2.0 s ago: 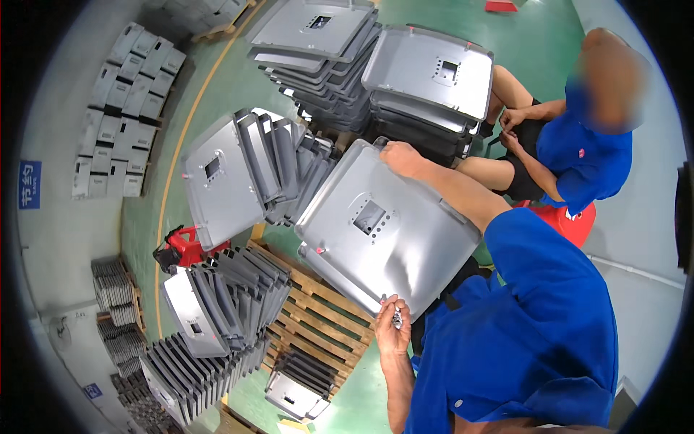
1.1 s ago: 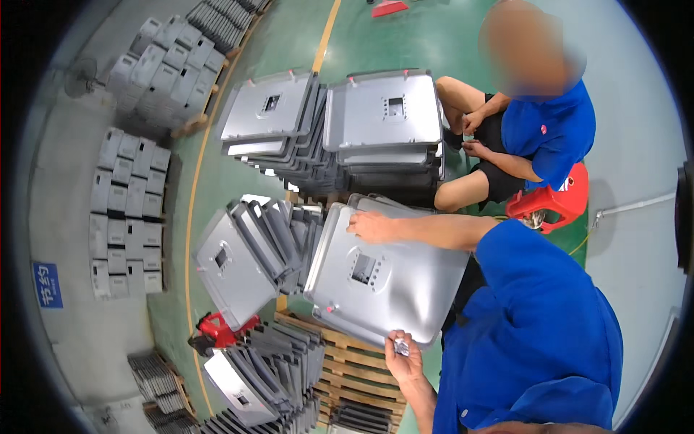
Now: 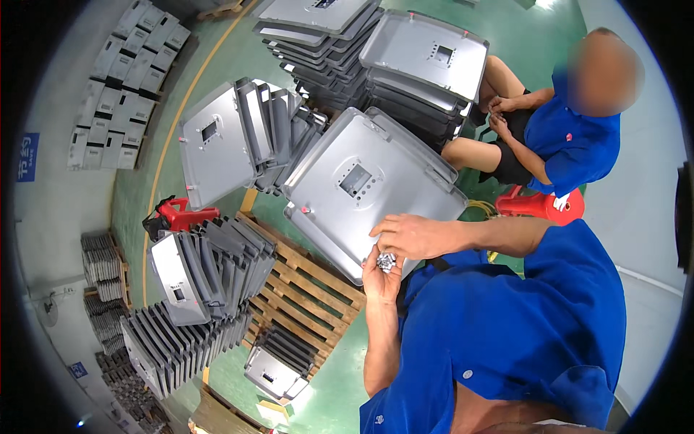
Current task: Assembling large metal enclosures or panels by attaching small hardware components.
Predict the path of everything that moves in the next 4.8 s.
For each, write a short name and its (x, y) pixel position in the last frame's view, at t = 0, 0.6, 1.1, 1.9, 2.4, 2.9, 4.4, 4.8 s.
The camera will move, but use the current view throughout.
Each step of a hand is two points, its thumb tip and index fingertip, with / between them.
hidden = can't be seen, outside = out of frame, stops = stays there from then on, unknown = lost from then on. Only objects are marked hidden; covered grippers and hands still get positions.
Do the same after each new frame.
handful of small metal pins: (386, 261) (375, 279) (371, 282) (371, 284) (377, 277) (369, 267) (392, 276) (380, 289)
left hand: (371, 247)/(380, 239) (361, 265)/(369, 267) (360, 271)/(366, 270) (359, 273)/(366, 272) (364, 264)/(371, 265) (353, 259)/(361, 248) (377, 256)/(387, 263) (368, 267)/(378, 265)
right hand: (390, 250)/(382, 245) (385, 130)/(380, 127) (382, 127)/(379, 123) (382, 128)/(380, 124) (381, 121)/(378, 114) (368, 216)/(353, 206) (408, 240)/(402, 233) (440, 173)/(437, 168)

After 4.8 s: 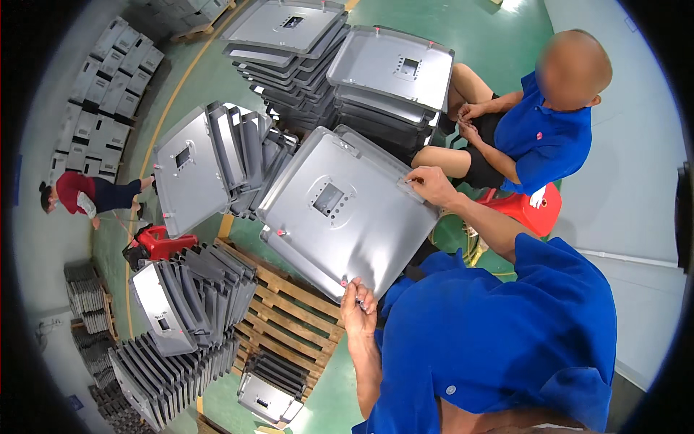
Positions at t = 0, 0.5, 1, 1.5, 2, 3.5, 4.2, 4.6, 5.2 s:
handful of small metal pins: (362, 304) (363, 301) (362, 293) (363, 280) (365, 265) (363, 289) hidden hidden hidden
left hand: (348, 284)/(359, 281) (350, 280)/(359, 280) (352, 276)/(360, 277) (354, 258)/(362, 263) (356, 240)/(372, 239) (355, 268)/(364, 271) (331, 280)/(341, 288) (313, 285)/(327, 293) (316, 281)/(328, 287)
right hand: (413, 185)/(410, 179) (415, 191)/(412, 188) (411, 193)/(412, 193) (406, 194)/(405, 193) (389, 215)/(382, 205) (439, 190)/(434, 188) (422, 191)/(419, 189) (417, 192)/(412, 191) (416, 196)/(414, 194)

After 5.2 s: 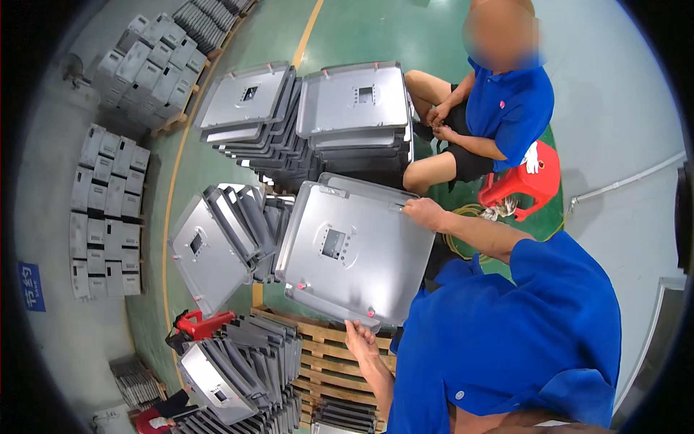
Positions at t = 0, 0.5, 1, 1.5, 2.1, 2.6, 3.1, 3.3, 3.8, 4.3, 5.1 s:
gray metal panel with window cutout: (356, 251) (356, 251) (356, 250) (354, 252) (354, 229) (370, 180) (350, 108) stops
handful of small metal pins: hidden hidden hidden hidden hidden hidden hidden (372, 291) (387, 312) (388, 314) (377, 328)
left hand: (344, 321)/(357, 323) (337, 318)/(348, 318) (338, 298)/(341, 311) (338, 301)/(342, 312) (324, 280)/(325, 290) (326, 203)/(323, 218) (326, 239)/(343, 244) (350, 279)/(363, 282) (366, 304)/(377, 293) (369, 305)/(378, 297) (357, 323)/(368, 321)
right hand: (410, 213)/(408, 212) (408, 213)/(408, 211) (400, 202)/(402, 194) (392, 212)/(396, 208) (406, 190)/(410, 193) (436, 154)/(438, 162) (451, 107)/(453, 103) (417, 192)/(409, 184) (393, 308)/(381, 305) (388, 306)/(382, 302) (334, 259)/(330, 260)

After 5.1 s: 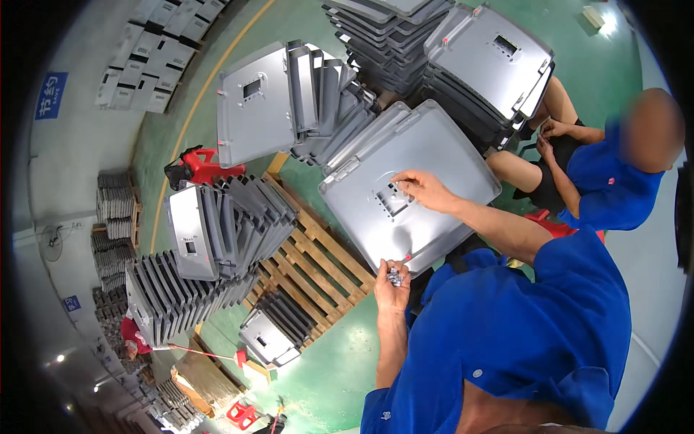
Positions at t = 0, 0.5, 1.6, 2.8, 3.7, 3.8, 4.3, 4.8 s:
handful of small metal pins: (394, 278) (347, 292) (342, 282) (350, 264) (351, 273) (352, 273) (351, 281) (352, 283)
left hand: (379, 260)/(390, 265) (336, 278)/(345, 283) (330, 267)/(340, 268) (343, 244)/(354, 247) (341, 257)/(352, 260) (343, 257)/(353, 260) (342, 264)/(351, 269) (343, 266)/(351, 271)
right hand: (400, 187)/(394, 184) (350, 169)/(350, 165) (349, 188)/(341, 180) (351, 232)/(350, 229) (343, 200)/(345, 198) (350, 185)/(351, 183) (368, 159)/(368, 157) (354, 164)/(354, 159)

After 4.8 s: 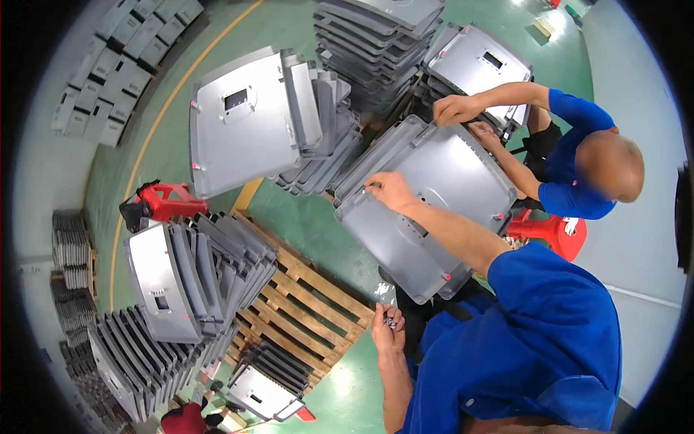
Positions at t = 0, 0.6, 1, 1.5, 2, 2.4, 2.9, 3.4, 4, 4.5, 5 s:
handful of small metal pins: (390, 322) (391, 322) (394, 320) (398, 321) (401, 317) (401, 313) (402, 305) (409, 288) (424, 278) (429, 285) (439, 298)
left hand: (376, 306)/(387, 309) (378, 305)/(389, 309) (379, 304)/(390, 309) (384, 302)/(395, 306) (386, 300)/(398, 301) (387, 297)/(399, 298) (384, 290)/(398, 289) (388, 280)/(400, 265) (406, 270)/(416, 260) (412, 273)/(423, 270) (428, 279)/(438, 278)
right hand: (369, 188)/(368, 183) (368, 193)/(367, 193) (370, 191)/(368, 190) (373, 195)/(371, 194) (371, 184)/(371, 184) (370, 184)/(370, 183) (372, 181)/(370, 179) (424, 291)/(407, 290) (444, 291)/(435, 290) (448, 294)/(439, 287) (455, 259)/(447, 260)

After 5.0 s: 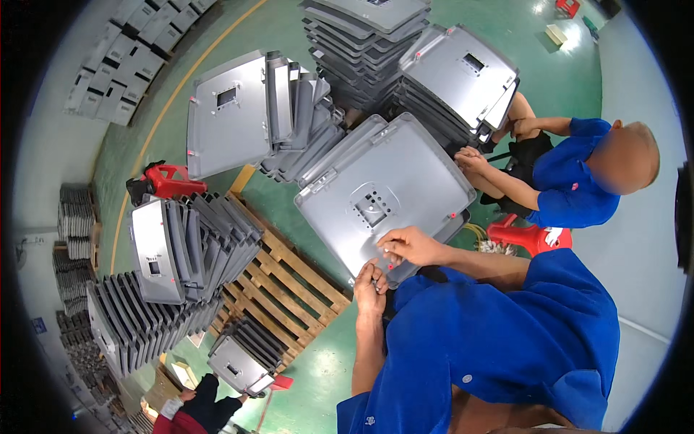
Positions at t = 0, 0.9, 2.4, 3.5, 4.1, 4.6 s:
gray metal panel with window cutout: (386, 197) (386, 197) (409, 152) (458, 87) (461, 83) (464, 73)
left hand: (366, 264)/(376, 264) (323, 267)/(335, 275) (332, 162)/(324, 176) (416, 42)/(404, 44) (446, 68)/(442, 82) (402, 314)/(413, 319)
right hand: (386, 247)/(381, 248) (460, 171)/(461, 170) (494, 164)/(493, 164) (521, 133)/(517, 133) (536, 127)/(537, 127) (514, 100)/(511, 99)

